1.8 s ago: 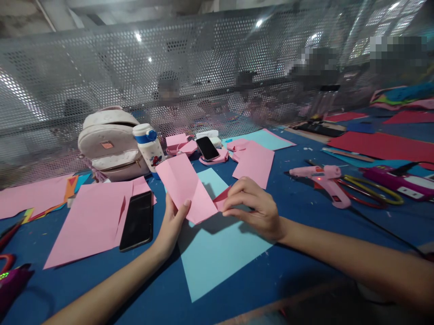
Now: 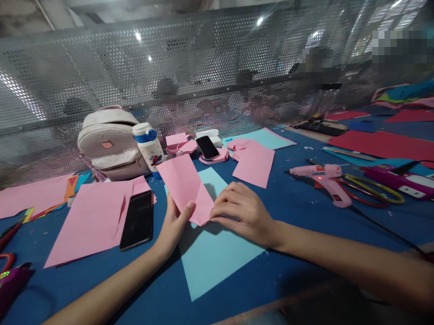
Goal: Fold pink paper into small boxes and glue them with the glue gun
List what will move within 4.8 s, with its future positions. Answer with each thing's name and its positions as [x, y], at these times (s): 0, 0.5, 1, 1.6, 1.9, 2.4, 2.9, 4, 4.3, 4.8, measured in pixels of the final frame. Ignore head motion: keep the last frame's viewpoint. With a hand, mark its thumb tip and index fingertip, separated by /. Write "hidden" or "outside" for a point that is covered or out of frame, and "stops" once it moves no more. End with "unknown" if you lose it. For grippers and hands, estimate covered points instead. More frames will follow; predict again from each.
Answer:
folded pink paper: [187, 190] [187, 190] [188, 191] [187, 191] [188, 191] [187, 191] [187, 191] [194, 186] [195, 185] [192, 188]
left hand: [192, 199]/[185, 186] [192, 199]/[186, 188] [196, 202]/[187, 189] [193, 200]/[186, 186] [194, 200]/[187, 187] [191, 199]/[186, 190] [194, 200]/[188, 188] [205, 215]/[192, 184] [204, 210]/[191, 183] [180, 186]/[136, 135]
right hand: [212, 217]/[211, 217] [210, 222]/[209, 220] [212, 216]/[210, 219] [210, 222]/[209, 221] [211, 225]/[211, 226] [212, 219]/[208, 218] [207, 220]/[206, 222] [213, 217]/[212, 215] [213, 217]/[213, 215] [213, 221]/[212, 219]

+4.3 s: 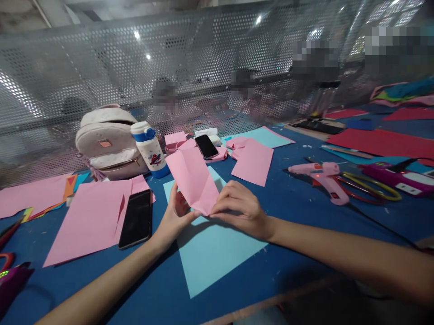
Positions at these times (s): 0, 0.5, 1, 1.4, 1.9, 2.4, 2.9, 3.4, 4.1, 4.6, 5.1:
folded pink paper: [193, 183] [190, 186] [197, 202] [192, 194] [188, 184] [186, 187] [184, 189] [185, 190] [184, 190] [184, 193] [183, 188]
left hand: [202, 208]/[189, 181] [177, 184]/[133, 133] [173, 202]/[172, 196] [168, 193]/[165, 190] [207, 220]/[209, 210] [210, 225]/[207, 214] [211, 226]/[206, 213] [211, 224]/[205, 213] [211, 223]/[205, 219] [212, 223]/[209, 217] [210, 219]/[209, 224]
right hand: [211, 214]/[211, 213] [211, 218]/[210, 216] [218, 230]/[216, 232] [222, 220]/[219, 220] [216, 222]/[213, 218] [212, 224]/[210, 221] [212, 225]/[210, 218] [210, 221]/[209, 219] [214, 222]/[213, 223] [215, 219]/[214, 222] [212, 224]/[214, 226]

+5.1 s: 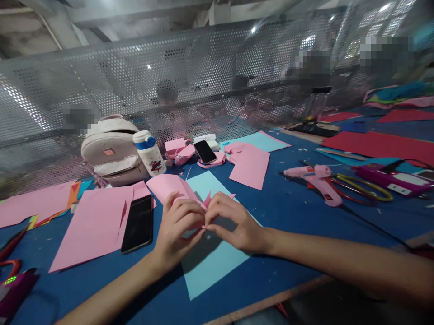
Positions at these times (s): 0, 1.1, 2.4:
folded pink paper: [180, 192] [185, 194] [189, 199]
right hand: [207, 225]/[208, 227] [218, 220]/[216, 219] [216, 193]/[216, 199]

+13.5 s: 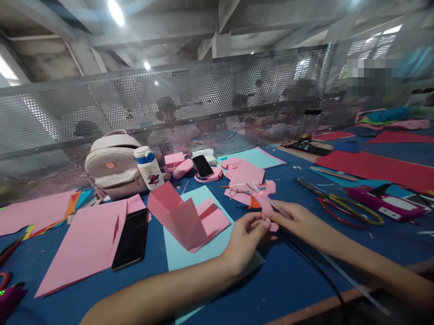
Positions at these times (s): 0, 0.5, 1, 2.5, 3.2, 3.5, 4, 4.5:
pink glue gun: [256, 195] [241, 192] [240, 193] [237, 193] [237, 185] [238, 177] [235, 179] [238, 185]
long translucent glue stick: hidden [310, 229] [314, 206] [310, 194] [314, 200] [282, 155] [281, 157] [293, 162]
left hand: [276, 221]/[273, 216] [266, 214]/[262, 212] [264, 215]/[261, 212] [258, 211]/[250, 215] [252, 215]/[251, 200] [247, 253]/[259, 220] [227, 291]/[260, 272] [213, 292]/[234, 277]

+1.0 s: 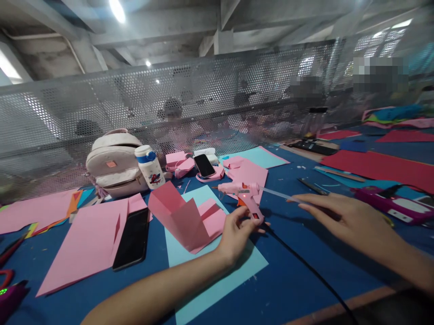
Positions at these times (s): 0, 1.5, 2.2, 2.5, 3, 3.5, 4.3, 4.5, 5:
pink glue gun: [244, 194] [241, 194] [240, 185] [241, 177] [238, 179] [241, 185] [241, 190] stops
long translucent glue stick: [322, 209] [319, 196] [324, 203] [288, 155] [287, 157] [300, 162] [294, 183] stops
left hand: [269, 217]/[266, 214] [263, 214]/[253, 217] [256, 217]/[255, 201] [251, 258]/[265, 223] [231, 296]/[266, 278] [216, 297]/[238, 282] [199, 285]/[224, 274] [189, 275]/[217, 269] [183, 226]/[158, 196]
right hand: [302, 203]/[290, 198] [259, 187]/[253, 183] [241, 205]/[237, 211] [247, 190]/[248, 196] [246, 190]/[243, 192] [250, 196]/[246, 192] [247, 195]/[251, 198] [247, 195]/[250, 199] [234, 222]/[232, 216]

